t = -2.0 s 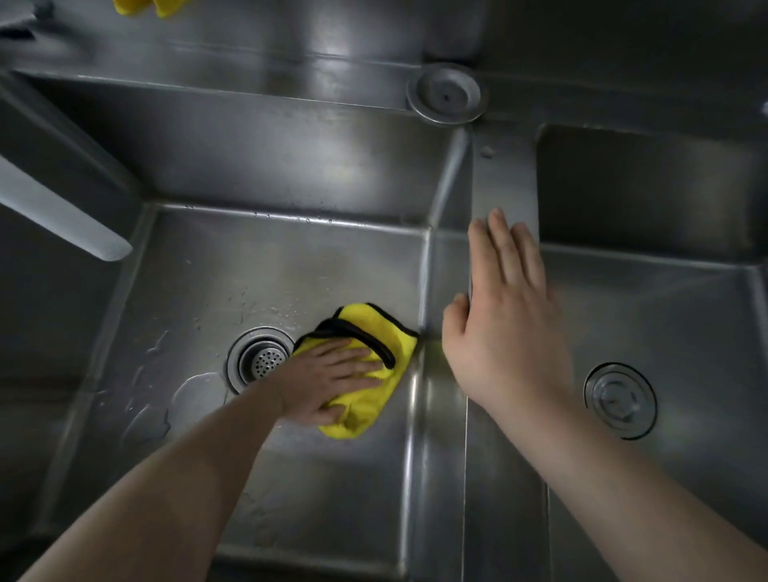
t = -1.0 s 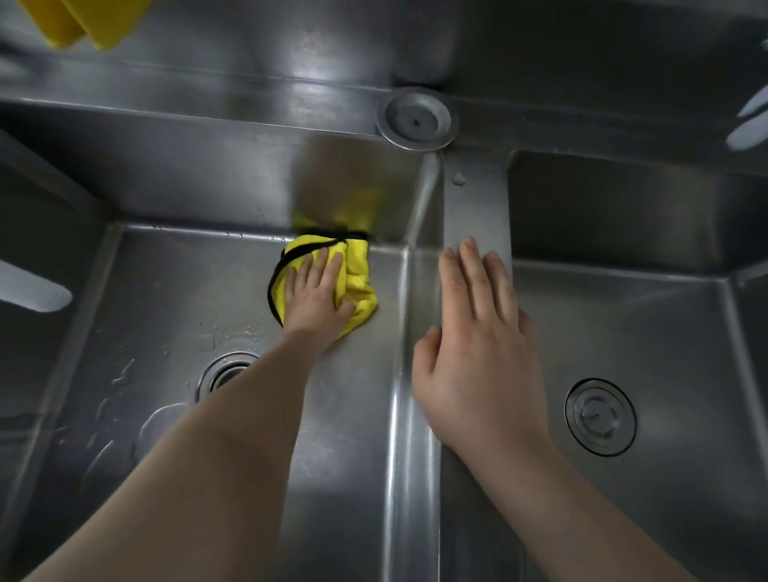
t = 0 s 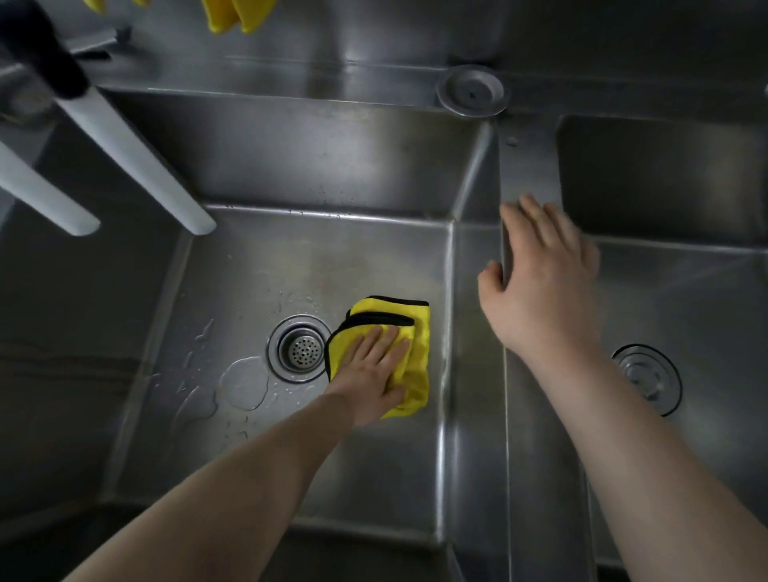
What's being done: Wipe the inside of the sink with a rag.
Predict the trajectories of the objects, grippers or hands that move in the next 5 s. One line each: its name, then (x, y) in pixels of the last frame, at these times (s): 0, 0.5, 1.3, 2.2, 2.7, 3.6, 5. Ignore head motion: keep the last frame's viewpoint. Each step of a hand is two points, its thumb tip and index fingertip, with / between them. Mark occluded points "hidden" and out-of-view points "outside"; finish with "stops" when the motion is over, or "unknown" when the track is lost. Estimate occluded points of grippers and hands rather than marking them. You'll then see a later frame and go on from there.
yellow rag with black trim: (382, 355) (377, 361) (378, 351) (321, 464) (304, 466) (259, 410) (240, 369)
left hand: (403, 386)/(405, 336) (341, 368)/(355, 358) (55, 466)/(99, 446) outside/(10, 504) outside/(8, 518) stops
right hand: (495, 263)/(509, 209) (405, 313)/(398, 280) (331, 371)/(340, 333) (322, 540)/(282, 527) (302, 535)/(271, 496) (227, 433)/(226, 398) (208, 371)/(226, 331)

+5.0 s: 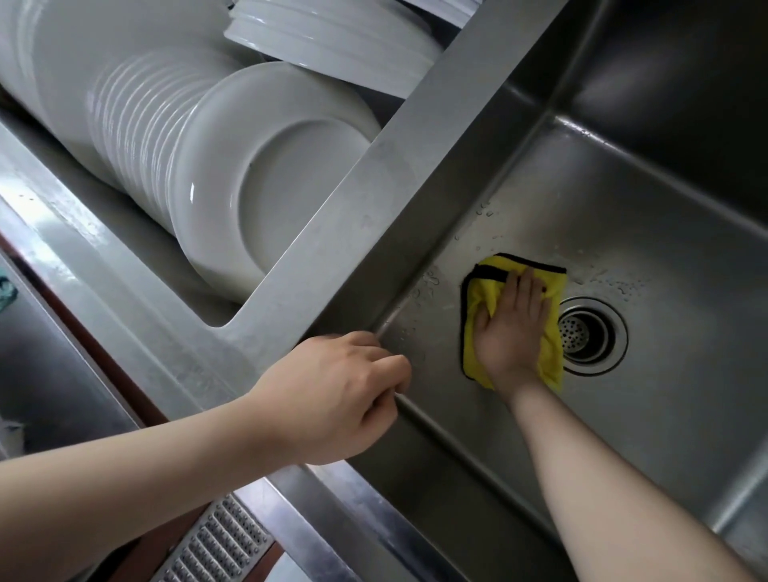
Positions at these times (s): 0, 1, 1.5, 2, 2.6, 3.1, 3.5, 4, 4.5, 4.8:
yellow rag with black trim: (514, 322) (449, 380) (465, 337) (492, 284) (540, 221) (572, 184) (554, 217) (507, 291) (534, 266) (584, 226)
left hand: (387, 389)/(393, 394) (393, 392)/(394, 398) (403, 293)/(415, 284) (407, 275)/(418, 279) (407, 278)/(413, 283) (406, 273)/(411, 280) (406, 271)/(412, 282) (406, 271)/(410, 282) (418, 253)/(410, 272) (415, 254)/(406, 249)
right hand: (483, 305)/(515, 274) (397, 391)/(400, 349) (410, 343)/(417, 290) (445, 281)/(458, 240) (497, 208)/(511, 175) (534, 167)/(551, 131) (505, 204)/(520, 180) (465, 331)/(459, 283) (510, 298)/(495, 269) (557, 257)/(546, 225)

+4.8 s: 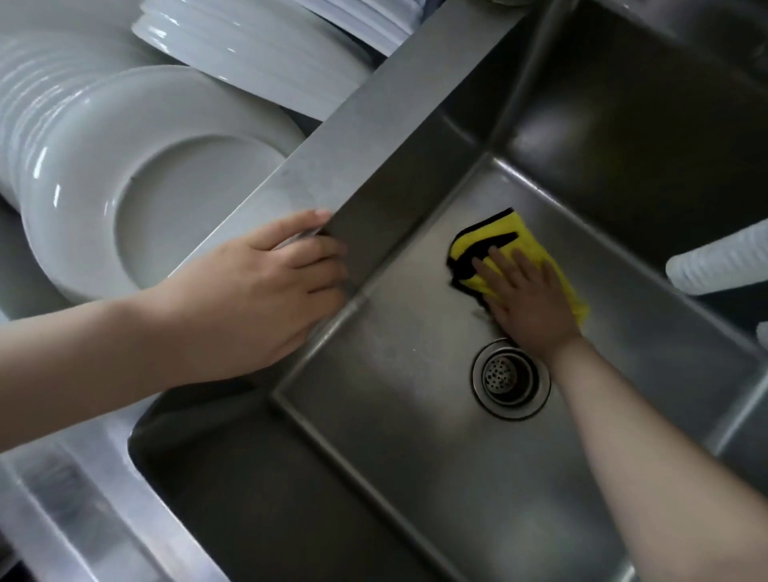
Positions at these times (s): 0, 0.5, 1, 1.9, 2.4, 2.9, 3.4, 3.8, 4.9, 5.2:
yellow rag with black trim: (514, 269) (558, 261) (548, 324) (587, 318) (620, 288) (590, 269) (505, 212) (454, 241) (462, 457) (504, 504)
left hand: (316, 296)/(316, 286) (318, 329)/(318, 294) (407, 378)/(439, 311) (399, 397)/(442, 325) (398, 398)/(442, 325) (399, 398)/(443, 325) (403, 387)/(442, 327) (400, 393)/(440, 328) (451, 396)/(451, 452) (468, 472)/(479, 463)
right hand: (488, 298)/(480, 264) (542, 275)/(550, 245) (527, 366)/(535, 326) (585, 348)/(583, 304) (623, 305)/(635, 273) (588, 277)/(611, 265) (490, 207)/(504, 189) (432, 249)/(451, 217) (502, 440)/(468, 443) (565, 472)/(499, 453)

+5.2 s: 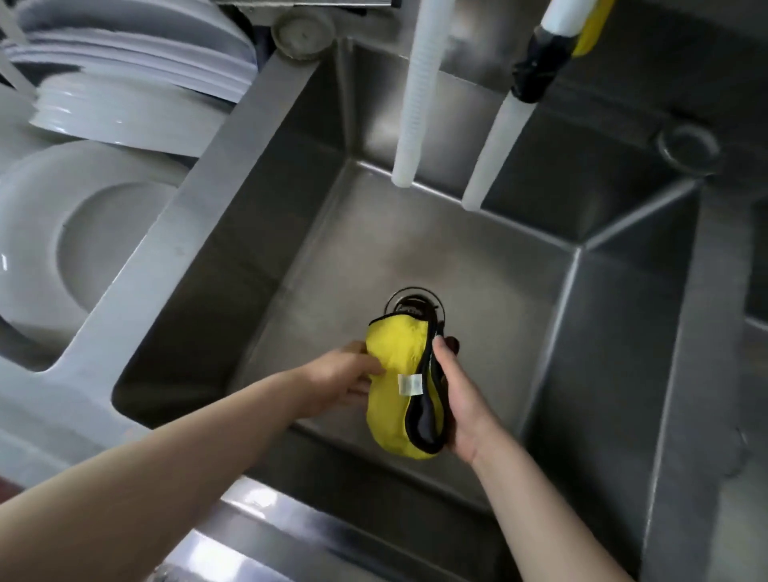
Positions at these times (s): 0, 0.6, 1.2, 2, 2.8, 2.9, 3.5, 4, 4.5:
yellow rag with black trim: (408, 380) (433, 418) (484, 454) (463, 456) (475, 496) (475, 496) (515, 547) (513, 549) (467, 508)
left hand: (382, 371)/(389, 365) (410, 384)/(402, 355) (480, 478)/(495, 387) (482, 472)/(485, 431) (499, 520)/(493, 494) (504, 526)/(497, 495) (538, 573)/(556, 554) outside/(557, 524) (482, 537)/(498, 490)
right hand: (429, 337)/(398, 351) (446, 412)/(444, 402) (489, 438)/(497, 435) (633, 380)/(623, 348) (639, 376)/(623, 373) stops

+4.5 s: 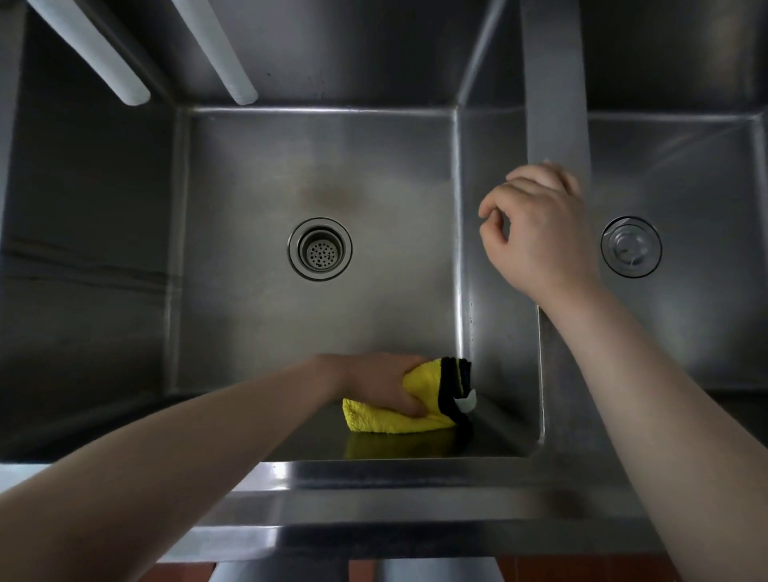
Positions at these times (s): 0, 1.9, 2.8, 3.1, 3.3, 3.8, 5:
yellow rag with black trim: (410, 397) (318, 416) (328, 394) (330, 389) (325, 387) (302, 393) (254, 407)
left hand: (425, 416)/(438, 371) (325, 442)/(351, 407) (350, 399)/(349, 378) (350, 391)/(343, 373) (349, 386)/(344, 368) (321, 403)/(322, 354) (130, 397)/(141, 393)
right hand: (501, 210)/(492, 216) (497, 211)/(487, 217) (501, 208)/(490, 216) (504, 208)/(490, 215) (485, 215)/(474, 205) (342, 361)/(319, 345) (223, 415)/(246, 372)

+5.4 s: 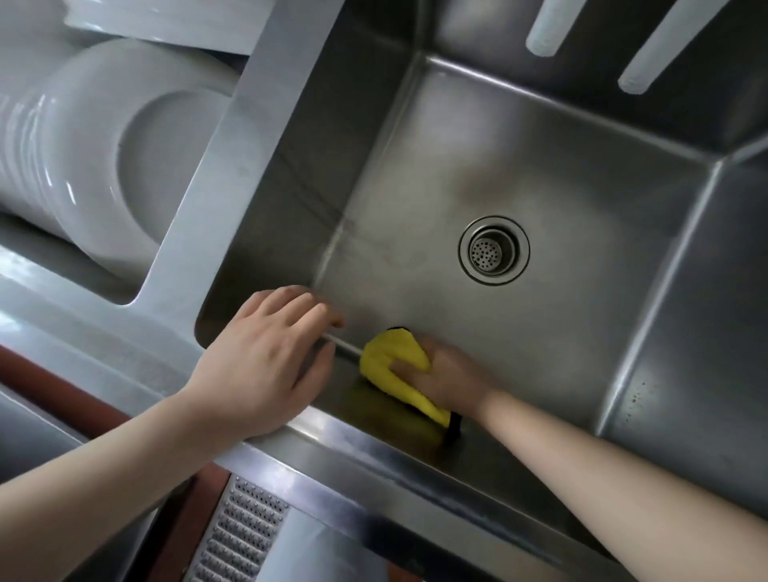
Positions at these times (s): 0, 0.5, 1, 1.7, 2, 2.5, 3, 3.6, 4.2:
yellow rag with black trim: (406, 377) (405, 367) (359, 376) (349, 350) (352, 344) (336, 343) (275, 338) (328, 328) (293, 316)
left hand: (326, 339)/(331, 327) (313, 336)/(332, 292) (318, 329)/(332, 299) (282, 323)/(292, 285) (266, 311)/(274, 262) (224, 288)/(230, 224) (218, 277)/(232, 224) (220, 280)/(233, 222) (219, 286)/(237, 223)
right hand: (390, 363)/(399, 346) (392, 351)/(397, 343) (332, 357)/(340, 347) (321, 336)/(341, 326) (333, 333)/(359, 326) (316, 331)/(334, 328) (240, 324)/(269, 319) (312, 312)/(332, 308) (269, 308)/(289, 307)

